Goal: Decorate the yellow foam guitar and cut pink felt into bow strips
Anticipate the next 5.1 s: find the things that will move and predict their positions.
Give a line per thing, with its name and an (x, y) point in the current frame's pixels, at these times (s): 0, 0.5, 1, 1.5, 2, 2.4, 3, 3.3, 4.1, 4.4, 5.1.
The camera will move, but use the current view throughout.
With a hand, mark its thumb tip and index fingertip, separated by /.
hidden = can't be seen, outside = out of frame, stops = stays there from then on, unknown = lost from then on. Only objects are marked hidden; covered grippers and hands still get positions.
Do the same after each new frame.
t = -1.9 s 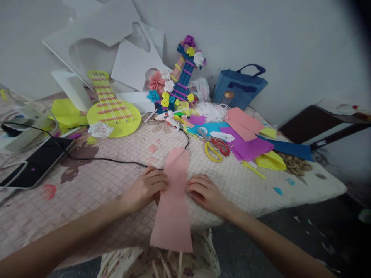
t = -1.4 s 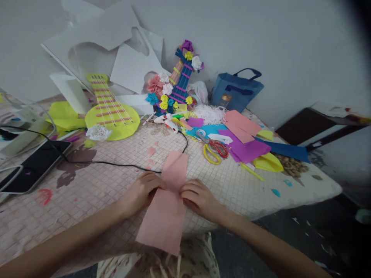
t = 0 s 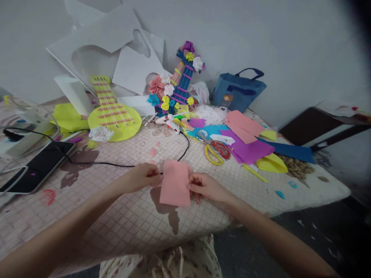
pink felt strip: (175, 183) (179, 179) (174, 183) (159, 162) (158, 163) (157, 165) (155, 164) (156, 165) (158, 179) (161, 170) (160, 165)
left hand: (164, 177)/(158, 183) (179, 213)/(190, 195) (169, 175)/(167, 155) (161, 154)/(162, 156) (157, 153)/(158, 154) (156, 153)/(156, 155) (154, 151)/(152, 155) (154, 152)/(154, 156) (162, 166)/(158, 172) (158, 172)/(156, 170) (149, 171)/(153, 169)
right hand: (186, 187)/(190, 189) (192, 166)/(192, 166) (179, 166)/(186, 167) (166, 153)/(170, 151) (166, 155)/(171, 157) (168, 151)/(172, 156) (168, 152)/(170, 156) (169, 150)/(171, 155) (163, 165)/(168, 166) (170, 151)/(175, 155) (173, 149)/(177, 153)

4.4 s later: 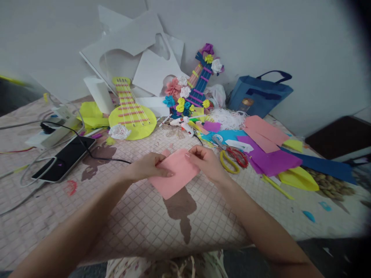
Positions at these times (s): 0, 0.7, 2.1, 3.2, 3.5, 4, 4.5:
pink felt strip: (176, 173) (175, 167) (162, 175) (166, 183) (171, 179) (180, 194) (182, 184)
left hand: (173, 175)/(170, 173) (164, 173)/(167, 170) (169, 158)/(157, 165) (174, 166)/(167, 174) (169, 177)/(170, 178) (164, 183)/(165, 178) (193, 228)/(194, 193)
right hand: (186, 155)/(191, 159) (189, 152)/(192, 156) (182, 157)/(184, 167) (179, 162)/(182, 166) (185, 160)/(189, 165) (195, 176)/(195, 180) (195, 177)/(194, 180)

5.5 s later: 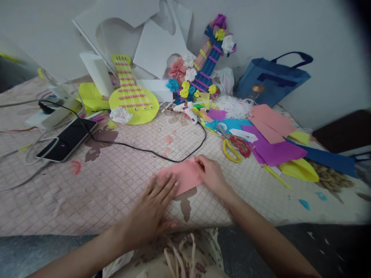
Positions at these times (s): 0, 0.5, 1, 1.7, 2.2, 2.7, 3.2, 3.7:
pink felt strip: (181, 177) (182, 180) (181, 182) (177, 164) (198, 126) (175, 148) (179, 163) (177, 164)
left hand: (177, 225)/(181, 187) (167, 205)/(174, 178) (176, 164)/(176, 153) (184, 143)/(178, 150) (169, 125)/(170, 123) (171, 140)/(176, 140) (179, 151)/(183, 153) (185, 143)/(184, 150)
right hand: (197, 165)/(196, 167) (197, 164)/(196, 167) (193, 159)/(195, 163) (190, 148)/(194, 152) (213, 140)/(211, 138) (186, 165)/(183, 163) (196, 141)/(192, 150) (188, 153)/(192, 157)

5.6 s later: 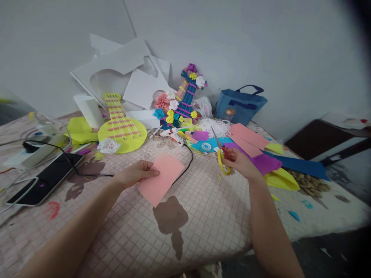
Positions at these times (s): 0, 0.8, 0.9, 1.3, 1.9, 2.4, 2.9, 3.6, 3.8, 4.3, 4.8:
pink felt strip: (161, 178) (163, 196) (164, 198) (158, 190) (150, 178) (152, 184) (158, 166) (152, 180) (148, 174) (129, 163) (128, 163)
scissors with red and yellow handles: (221, 151) (185, 161) (184, 161) (184, 164) (187, 166) (176, 165) (188, 154) (180, 161) (179, 167) (159, 189) (157, 193)
left hand: (160, 174)/(159, 179) (165, 191)/(164, 194) (165, 193)/(164, 196) (158, 184)/(158, 189) (151, 168)/(152, 173) (155, 173)/(157, 178) (144, 155)/(155, 157) (158, 171)/(160, 168) (152, 169)/(153, 168) (132, 154)/(136, 151) (130, 153)/(136, 149)
right hand: (220, 160)/(222, 154) (176, 174)/(184, 167) (176, 173)/(183, 167) (178, 177)/(183, 172) (186, 170)/(183, 174) (168, 176)/(176, 171) (176, 164)/(183, 161) (169, 171)/(177, 166) (171, 173)/(174, 172) (178, 182)/(160, 199) (174, 186)/(159, 204)

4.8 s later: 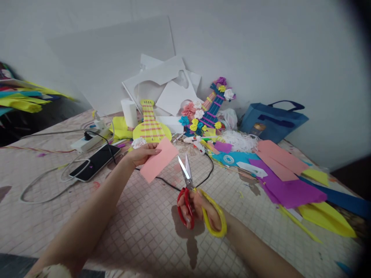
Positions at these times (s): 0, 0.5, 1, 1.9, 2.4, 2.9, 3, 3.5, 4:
pink felt strip: (159, 161) (157, 161) (164, 177) (164, 177) (164, 177) (164, 177) (164, 177) (164, 180) (165, 181)
scissors with red and yellow handles: (192, 191) (193, 189) (192, 188) (192, 189) (192, 189) (196, 182) (196, 181) (207, 172) (209, 170)
left hand: (161, 152)/(165, 150) (161, 153)/(163, 153) (175, 153)/(175, 159) (177, 158)/(178, 159) (174, 153)/(175, 156) (170, 152)/(165, 157) (173, 159)/(168, 160) (173, 168)/(172, 168) (176, 171)/(174, 171)
right hand: (199, 190)/(181, 205) (201, 188)/(186, 205) (197, 187)/(183, 201) (196, 188)/(183, 202) (196, 188)/(183, 202) (201, 179)/(187, 196) (202, 178)/(188, 195) (206, 171)/(198, 180) (198, 175)/(202, 177)

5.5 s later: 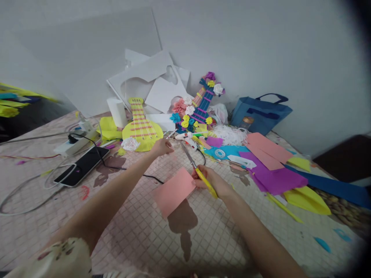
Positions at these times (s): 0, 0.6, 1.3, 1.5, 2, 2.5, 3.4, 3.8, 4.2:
pink felt strip: (173, 192) (176, 190) (174, 181) (166, 169) (153, 161) (153, 161) (152, 170) (153, 177) (155, 181)
scissors with red and yellow handles: (197, 170) (199, 167) (200, 164) (203, 166) (185, 185) (184, 185) (183, 192) (187, 202) (188, 201)
left hand: (173, 151)/(171, 149) (184, 175)/(182, 176) (178, 177)/(179, 177) (168, 167)/(172, 165) (155, 156)/(159, 155) (154, 156)/(159, 155) (154, 166)/(159, 165) (158, 173)/(163, 172) (162, 174)/(164, 163)
right hand: (191, 184)/(195, 177) (191, 181)/(195, 175) (189, 177)/(195, 172) (197, 170)/(192, 171) (192, 185)/(176, 205) (190, 184)/(175, 206) (189, 190)/(178, 216) (193, 197)/(179, 227) (194, 198)/(178, 224)

